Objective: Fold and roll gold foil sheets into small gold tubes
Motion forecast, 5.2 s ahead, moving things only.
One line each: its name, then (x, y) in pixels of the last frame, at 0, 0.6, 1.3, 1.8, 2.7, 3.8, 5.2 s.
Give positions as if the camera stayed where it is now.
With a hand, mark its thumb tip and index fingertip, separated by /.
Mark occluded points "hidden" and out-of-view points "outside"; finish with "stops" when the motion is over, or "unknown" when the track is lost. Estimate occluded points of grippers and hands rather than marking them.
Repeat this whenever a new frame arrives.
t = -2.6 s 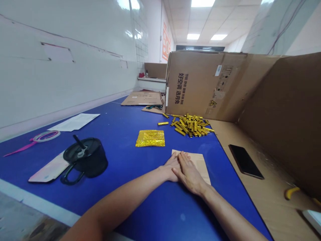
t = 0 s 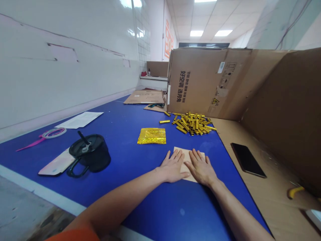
left hand: (190, 174)/(185, 154) (220, 177)/(212, 157) unknown
right hand: (186, 161)/(190, 152) (195, 168)/(193, 154) (196, 161)/(199, 153) (175, 161)/(179, 150) unknown

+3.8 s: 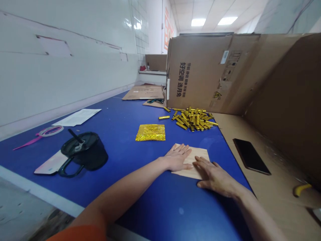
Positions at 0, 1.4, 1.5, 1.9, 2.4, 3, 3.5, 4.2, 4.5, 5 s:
gold foil sheet with tan paper backing: (192, 161) (192, 160) (192, 160) (192, 160) (196, 153) (197, 156) (196, 156) (193, 158) stops
right hand: (202, 181)/(194, 163) (205, 160)/(206, 162) (205, 160)/(206, 162) (207, 158)/(209, 162) (212, 151)/(216, 146) (215, 152)/(214, 155) (213, 153)/(211, 157) (208, 157)/(208, 159) (207, 159)/(208, 161) (209, 157)/(207, 156)

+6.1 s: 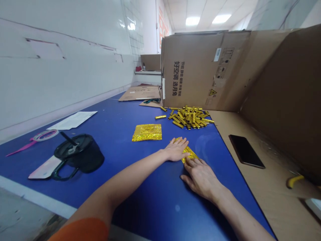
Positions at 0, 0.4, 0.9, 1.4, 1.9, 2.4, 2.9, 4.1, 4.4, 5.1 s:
gold foil sheet with tan paper backing: (188, 153) (182, 155) (178, 156) (177, 156) (180, 156) (187, 159) (184, 159) (188, 159) (188, 160) (189, 155)
left hand: (190, 154)/(189, 142) (180, 140)/(175, 134) (171, 148)/(168, 146) (170, 150)/(169, 146) (172, 153)/(171, 149) (176, 153)/(176, 152) (176, 150)/(174, 150) (183, 156)/(180, 154) (189, 164)/(180, 152) (189, 165)/(188, 144)
right hand: (183, 175)/(184, 166) (184, 175)/(182, 171) (187, 172)/(184, 173) (186, 172)/(184, 172) (192, 162)/(191, 164) (197, 154)/(201, 145) (198, 154)/(198, 159) (199, 159)/(200, 162) (199, 159)/(200, 162) (189, 166)/(187, 168)

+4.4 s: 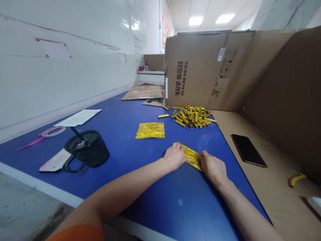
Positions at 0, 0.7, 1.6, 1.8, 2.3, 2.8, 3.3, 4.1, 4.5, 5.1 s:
gold foil sheet with tan paper backing: (190, 157) (191, 152) (190, 153) (191, 156) (193, 155) (194, 162) (197, 169) (197, 165) (188, 156) (189, 155)
left hand: (191, 161)/(182, 150) (191, 162)/(190, 143) (192, 175)/(192, 155) (194, 193)/(197, 166) (196, 194)/(198, 168) (212, 225)/(207, 180) (197, 163)/(199, 159) (188, 170)/(187, 161) (186, 165)/(189, 155) (184, 167)/(184, 151)
right hand: (201, 156)/(201, 160) (191, 163)/(189, 165) (205, 155)/(203, 151) (205, 155)/(204, 150) (198, 158)/(196, 161) (199, 159)/(200, 149) (199, 160)/(202, 146) (206, 153)/(214, 144) (192, 161)/(188, 151) (194, 162)/(196, 150)

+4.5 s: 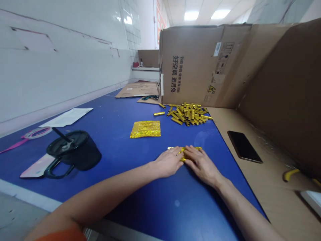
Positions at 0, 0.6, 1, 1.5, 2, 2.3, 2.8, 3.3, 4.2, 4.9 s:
gold foil sheet with tan paper backing: (185, 155) (185, 154) (185, 152) (185, 152) (185, 152) (185, 152) (185, 152) (185, 151) (188, 150) (188, 148)
left hand: (183, 164)/(185, 154) (181, 166)/(181, 150) (180, 160)/(180, 146) (180, 160)/(180, 146) (180, 160)/(180, 146) (180, 160)/(180, 146) (180, 158)/(180, 147) (182, 164)/(182, 155) (174, 156)/(177, 155) (173, 153)/(175, 153)
right hand: (189, 159)/(185, 150) (191, 161)/(193, 148) (192, 160)/(193, 148) (193, 159)/(192, 148) (193, 160)/(193, 149) (194, 159)/(193, 149) (197, 155)/(193, 151) (199, 152)/(195, 150) (202, 149)/(203, 156) (195, 161)/(196, 165)

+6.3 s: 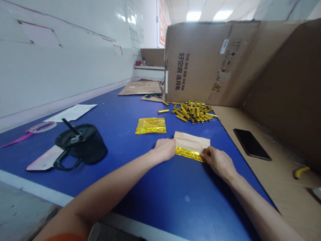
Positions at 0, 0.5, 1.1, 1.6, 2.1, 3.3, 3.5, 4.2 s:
gold foil sheet with tan paper backing: (192, 147) (192, 146) (194, 144) (194, 149) (200, 155) (196, 163) (194, 161) (190, 157)
left hand: (174, 149)/(172, 149) (180, 152)/(182, 151) (188, 157)/(186, 148) (184, 151)/(183, 139) (189, 157)/(186, 141) (186, 158)/(189, 158) (184, 155)/(188, 154) (181, 150)/(185, 148)
right hand: (203, 154)/(206, 158) (204, 154)/(207, 158) (191, 162)/(189, 156) (181, 177)/(184, 175) (176, 185)/(178, 178) (197, 153)/(199, 151) (199, 154)/(202, 156) (193, 158)/(198, 151)

